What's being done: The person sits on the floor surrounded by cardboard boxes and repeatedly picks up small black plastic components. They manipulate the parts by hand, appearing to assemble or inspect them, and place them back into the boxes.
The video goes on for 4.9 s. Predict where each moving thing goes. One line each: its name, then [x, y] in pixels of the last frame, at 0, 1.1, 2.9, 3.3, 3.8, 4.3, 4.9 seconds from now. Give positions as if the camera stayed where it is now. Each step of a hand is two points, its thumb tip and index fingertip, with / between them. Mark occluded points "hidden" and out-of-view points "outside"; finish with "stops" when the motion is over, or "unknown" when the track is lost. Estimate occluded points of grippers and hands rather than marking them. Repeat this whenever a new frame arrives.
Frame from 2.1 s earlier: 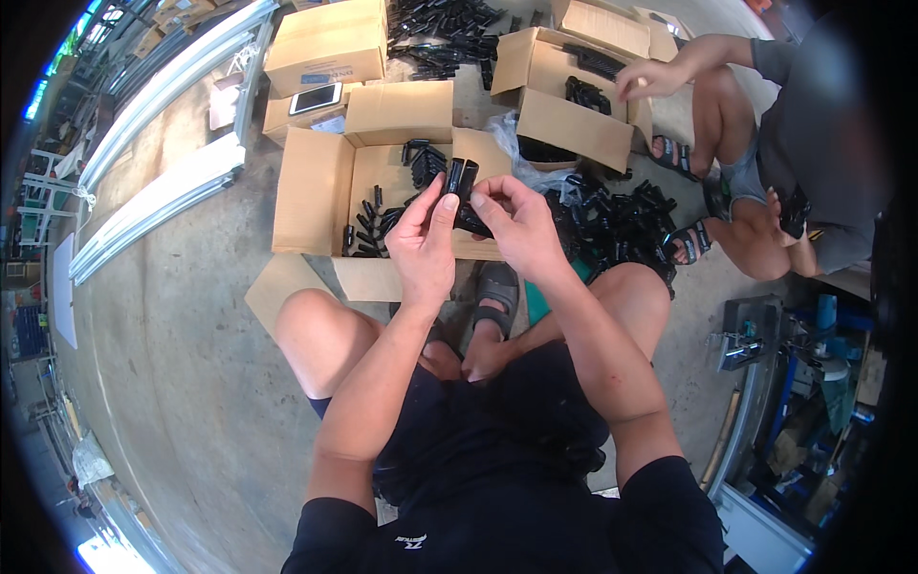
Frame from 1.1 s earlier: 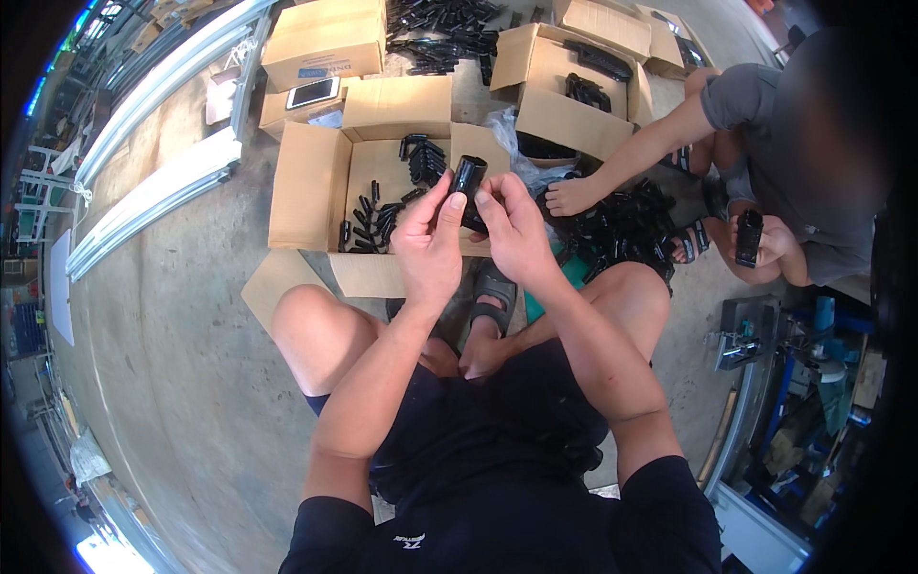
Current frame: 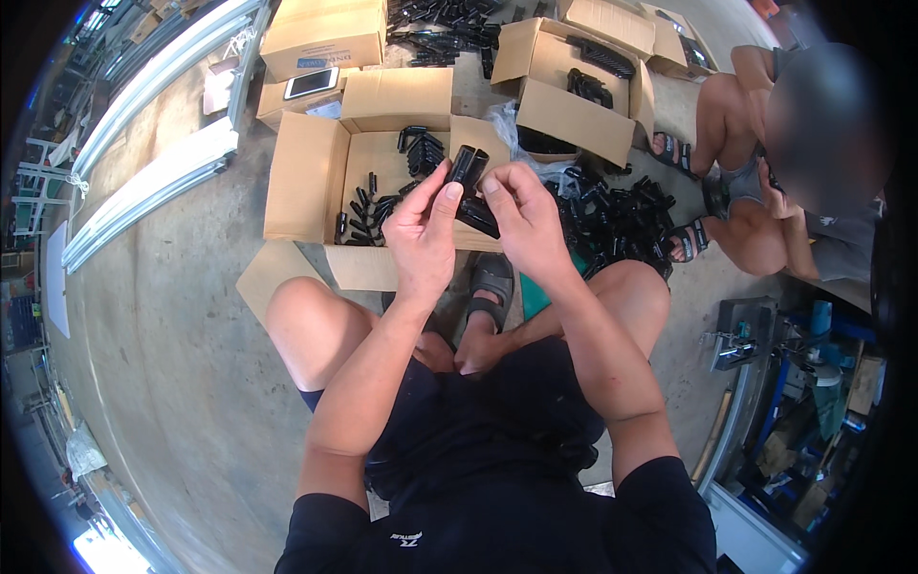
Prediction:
black L-shaped pipe connector: [466, 185] [486, 210] [479, 208] [482, 205] [501, 216] [479, 218] [487, 213]
left hand: [455, 188]/[448, 163] [469, 232]/[472, 196] [484, 221]/[473, 198] [486, 217]/[475, 195] [499, 230]/[489, 205] [481, 233]/[469, 208] [480, 231]/[474, 203]
right hand: [484, 189]/[488, 191] [488, 223]/[482, 188] [533, 149]/[534, 151] [535, 154]/[534, 154] [862, 370]/[849, 323] [834, 418]/[852, 409] [504, 219]/[500, 207]

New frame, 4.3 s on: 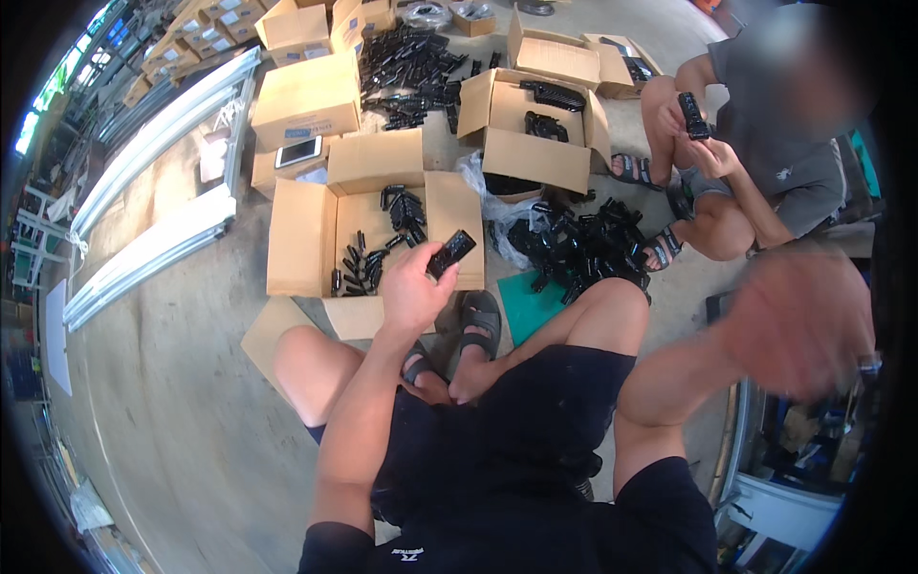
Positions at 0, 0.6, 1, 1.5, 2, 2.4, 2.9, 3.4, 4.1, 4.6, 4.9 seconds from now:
black L-shaped pipe connector: [449, 255] [455, 250] [453, 245] [453, 251] [461, 254] [465, 259] [447, 255] [425, 237] [421, 240] [418, 242] [417, 232]
left hand: [452, 268]/[440, 249] [452, 268]/[444, 244] [453, 269]/[445, 246] [463, 263]/[454, 250] [459, 263]/[451, 239] [457, 265]/[453, 242] [435, 249]/[435, 235] [408, 232]/[413, 220] [400, 232]/[409, 222] [398, 236]/[408, 226] [398, 228]/[407, 219]
right hand: [779, 311]/[784, 287] [470, 252]/[465, 243] [465, 257]/[457, 243] [475, 248]/[465, 231] [471, 247]/[464, 233] [467, 251]/[462, 240] [524, 176]/[520, 184] [513, 252]/[514, 250] [513, 251]/[514, 248] [514, 253]/[513, 249] [518, 248]/[521, 248]

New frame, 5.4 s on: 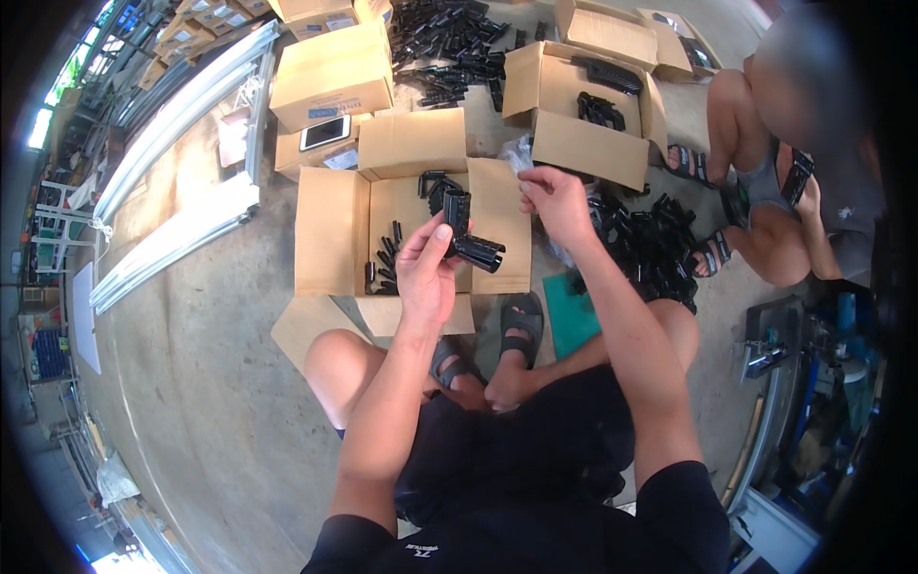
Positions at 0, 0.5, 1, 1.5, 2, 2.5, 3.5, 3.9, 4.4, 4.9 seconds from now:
black L-shaped pipe connector: [462, 234] [473, 244] [485, 242] [485, 240] [488, 237] stops
left hand: [444, 230]/[448, 211] [467, 249]/[457, 227] [485, 246]/[477, 226] stops
right hand: [526, 188]/[522, 185] [502, 242]/[500, 232] [508, 242]/[503, 238] stops

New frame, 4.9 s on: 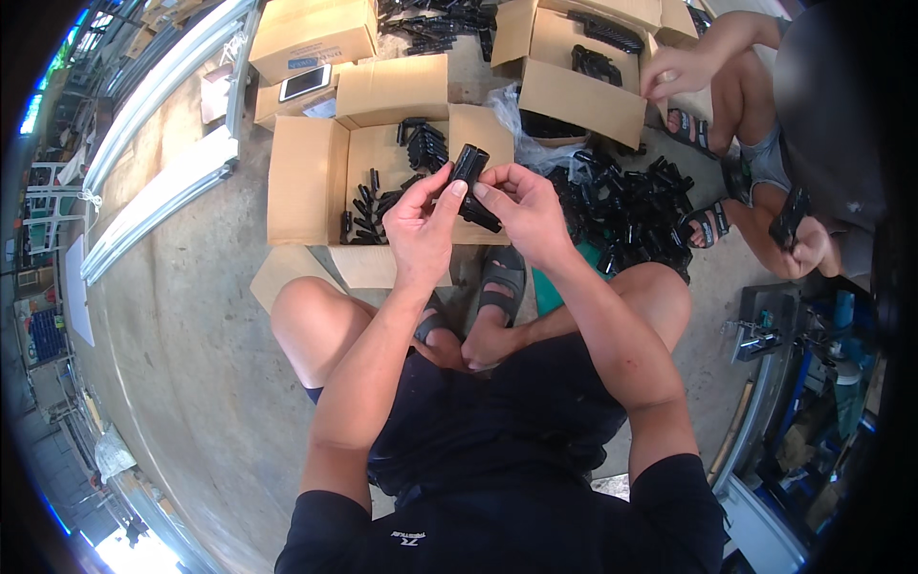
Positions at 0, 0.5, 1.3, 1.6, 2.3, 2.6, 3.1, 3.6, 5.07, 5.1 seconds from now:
black L-shaped pipe connector: [469, 182] [470, 179] [470, 178] [438, 176] [572, 253] [580, 244] stops
left hand: [459, 186]/[449, 165] [460, 186]/[451, 165] [461, 186]/[454, 164] [437, 180]/[437, 164] [437, 185]/[433, 162] [262, 211]/[240, 204] [333, 311]/[327, 302] [335, 337]/[313, 331] [450, 368]/[441, 368] [451, 368]/[441, 368]
right hand: [479, 187]/[478, 188] [480, 183]/[480, 189] [482, 184]/[482, 194] [466, 186]/[467, 193] [538, 235]/[548, 225] [496, 302]/[499, 286] [490, 269]/[500, 257] [502, 271]/[513, 261] [504, 279]/[512, 268] [504, 279]/[511, 268]

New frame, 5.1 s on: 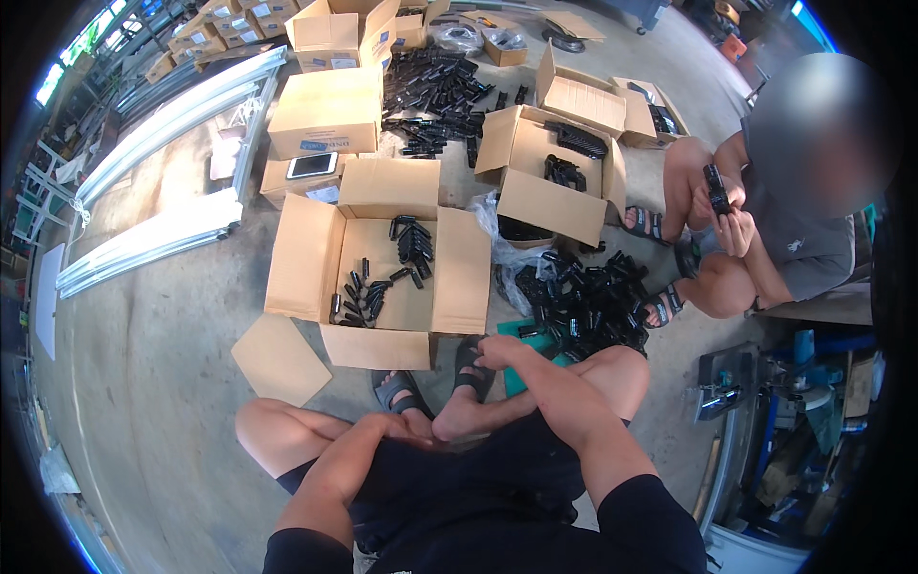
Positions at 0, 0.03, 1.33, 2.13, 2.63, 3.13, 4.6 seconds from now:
left hand: [425, 445]/[415, 446] [425, 445]/[415, 446] [433, 438]/[416, 439] [430, 418]/[413, 416] [429, 417]/[405, 417] [430, 410]/[401, 415] [419, 411]/[394, 412]

